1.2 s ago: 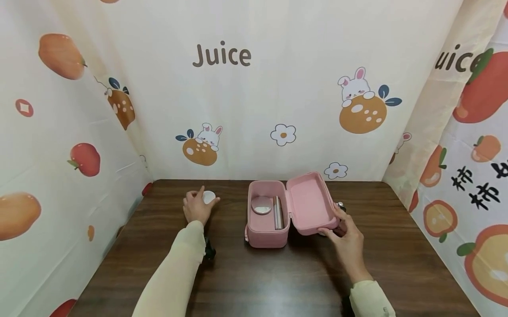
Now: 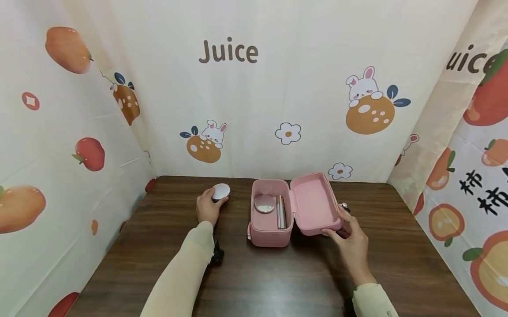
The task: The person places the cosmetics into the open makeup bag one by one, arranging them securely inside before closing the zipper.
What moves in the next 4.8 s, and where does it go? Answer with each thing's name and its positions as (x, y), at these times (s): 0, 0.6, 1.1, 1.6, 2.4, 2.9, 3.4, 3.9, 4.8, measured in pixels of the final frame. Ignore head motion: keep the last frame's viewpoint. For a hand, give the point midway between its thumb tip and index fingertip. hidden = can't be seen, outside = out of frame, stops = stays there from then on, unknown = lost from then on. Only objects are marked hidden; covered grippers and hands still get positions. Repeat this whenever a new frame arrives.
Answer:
pink makeup bag: (287, 212) (288, 212) (288, 213) (287, 212) (288, 213) (288, 213) (288, 213) (283, 211) (274, 210)
round white compact: (221, 191) (258, 179) (273, 189) (274, 200) (274, 202) (275, 203) (257, 214) stops
left hand: (220, 193) (255, 181) (270, 190) (273, 203) (265, 207) (271, 199) (256, 179) (246, 187) (237, 198)
right hand: (332, 222) (333, 222) (333, 223) (333, 223) (332, 222) (332, 222) (335, 218) (333, 196) (316, 187)

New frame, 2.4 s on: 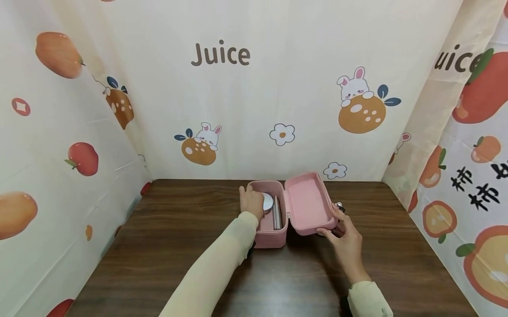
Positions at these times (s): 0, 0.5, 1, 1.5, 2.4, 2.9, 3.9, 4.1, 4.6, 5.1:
pink makeup bag: (283, 213) (282, 213) (283, 213) (278, 211) (269, 210) (269, 210) (267, 212) stops
round white compact: (266, 202) (266, 202) (277, 235) stops
left hand: (261, 208) (266, 200) (251, 180) (242, 188) (232, 199) (245, 182) (237, 199) (237, 206) (222, 191) (227, 171)
right hand: (326, 222) (326, 222) (329, 218) (328, 196) (310, 187) (295, 215) (299, 203) (298, 199) stops

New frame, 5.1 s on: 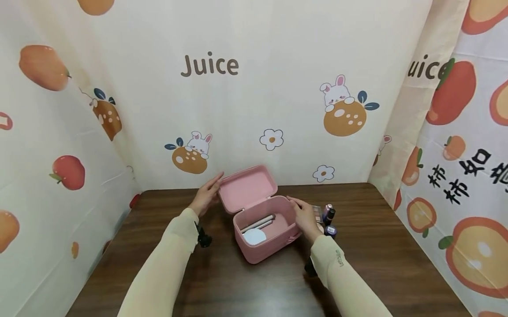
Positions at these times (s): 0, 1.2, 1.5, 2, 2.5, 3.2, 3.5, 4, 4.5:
small black cosmetic bottle: (329, 217) (329, 217) (329, 217) (329, 217) (329, 217) (329, 217) (329, 213) (328, 213) (325, 206)
left hand: (220, 177) (212, 202) (212, 217) (214, 225) stops
right hand: (290, 199) (295, 208) (291, 203) (290, 202) (290, 202) (332, 202) (333, 209) (333, 209) (331, 198)

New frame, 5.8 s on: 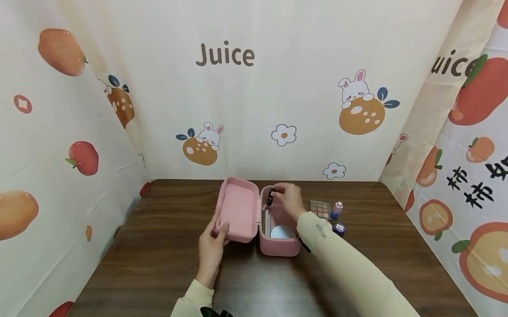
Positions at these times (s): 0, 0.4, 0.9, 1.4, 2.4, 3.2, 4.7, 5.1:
pink and blue gradient bottle: (337, 210) (337, 210) (337, 210) (337, 210) (337, 210) (337, 211) (279, 195) (276, 198)
right hand: (272, 191) (270, 194) (269, 195) (270, 191) (341, 199) (340, 204) (279, 188) (275, 193)

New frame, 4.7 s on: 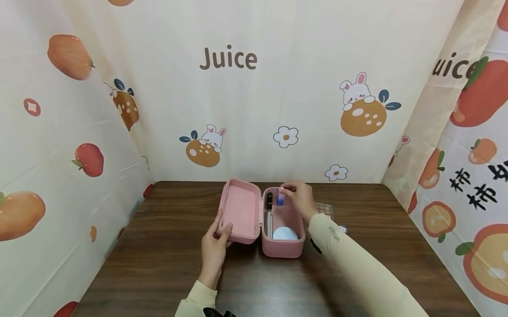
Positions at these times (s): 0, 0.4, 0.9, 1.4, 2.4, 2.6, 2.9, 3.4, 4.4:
right hand: (281, 189) (277, 195) (275, 197) (274, 197) (322, 193) (324, 200) (320, 207) (318, 210) (318, 210)

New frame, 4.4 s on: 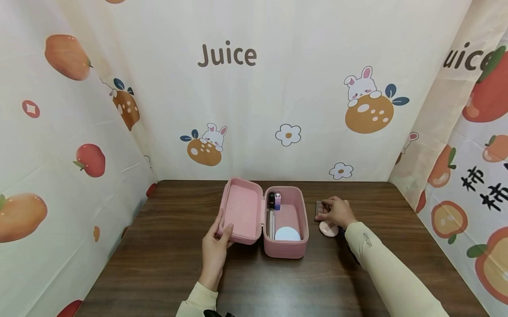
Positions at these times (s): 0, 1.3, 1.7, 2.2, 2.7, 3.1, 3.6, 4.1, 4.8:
square eyeshadow palette: (324, 210) (324, 210) (322, 204) (310, 189) (285, 199) (282, 210) (281, 215) stops
right hand: (321, 210) (322, 211) (320, 204) (306, 189) (282, 200) (278, 213) (278, 217) (282, 220) (285, 222)

